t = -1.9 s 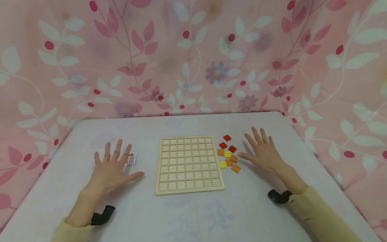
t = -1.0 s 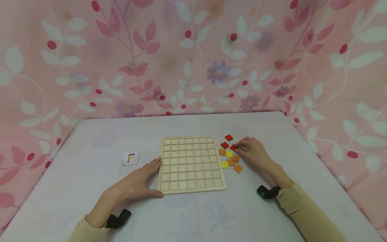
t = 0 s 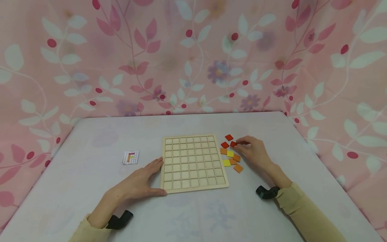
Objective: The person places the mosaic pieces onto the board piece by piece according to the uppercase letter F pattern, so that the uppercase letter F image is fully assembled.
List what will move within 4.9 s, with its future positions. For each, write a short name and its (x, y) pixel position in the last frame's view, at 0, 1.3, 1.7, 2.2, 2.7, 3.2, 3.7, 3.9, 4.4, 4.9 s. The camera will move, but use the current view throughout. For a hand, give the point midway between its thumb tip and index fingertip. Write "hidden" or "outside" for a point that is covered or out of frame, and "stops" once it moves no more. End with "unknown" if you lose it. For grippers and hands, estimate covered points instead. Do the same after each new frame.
red square mosaic tile: (233, 144) (201, 140) (196, 140) (197, 143) stops
right hand: (234, 146) (202, 140) (197, 140) (198, 143) (198, 144) (198, 144) (198, 144) (198, 144) (212, 136) (226, 136)

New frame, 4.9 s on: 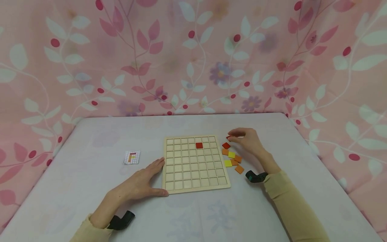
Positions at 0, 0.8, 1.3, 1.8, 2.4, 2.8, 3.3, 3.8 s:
red square mosaic tile: (229, 137) (230, 138) (230, 139) (230, 139) (229, 138) (222, 138) (209, 139) (200, 140)
right hand: (228, 137) (230, 139) (231, 140) (231, 140) (231, 138) (224, 138) (211, 139) (201, 139)

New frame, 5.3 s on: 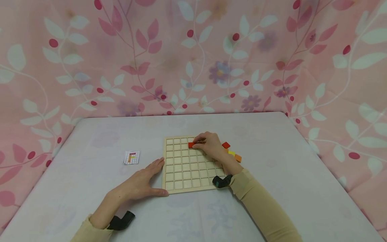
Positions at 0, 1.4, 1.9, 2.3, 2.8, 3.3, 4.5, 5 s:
right hand: (191, 145) (192, 145) (192, 145) (197, 142) (211, 139) (222, 140) (227, 145) (228, 145)

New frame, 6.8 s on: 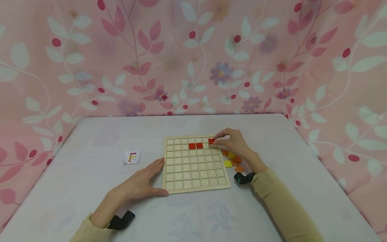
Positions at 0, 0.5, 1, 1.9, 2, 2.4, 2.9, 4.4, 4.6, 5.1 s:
red square mosaic tile: (212, 141) (199, 143) (189, 144) (184, 145) stops
right hand: (213, 142) (200, 143) (191, 144) (184, 146) (184, 146) (184, 146) (185, 146) (187, 144) (196, 141) (220, 143)

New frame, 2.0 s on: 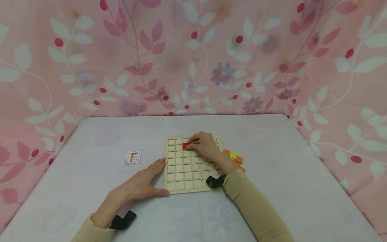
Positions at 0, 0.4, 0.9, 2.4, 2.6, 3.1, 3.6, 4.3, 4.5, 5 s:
right hand: (185, 146) (186, 147) (186, 146) (188, 144) (197, 141) (221, 144) (234, 150) (238, 159) (239, 158) (241, 153)

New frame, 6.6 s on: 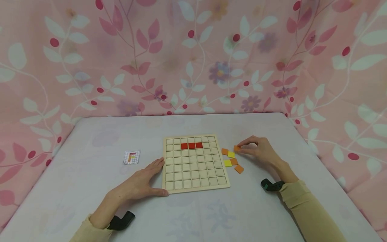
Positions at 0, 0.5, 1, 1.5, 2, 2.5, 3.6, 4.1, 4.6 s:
orange square mosaic tile: (237, 149) (221, 146) (200, 145) (189, 148) (184, 149) (185, 150) stops
right hand: (238, 149) (222, 146) (201, 147) (188, 149) (184, 149) (184, 150) stops

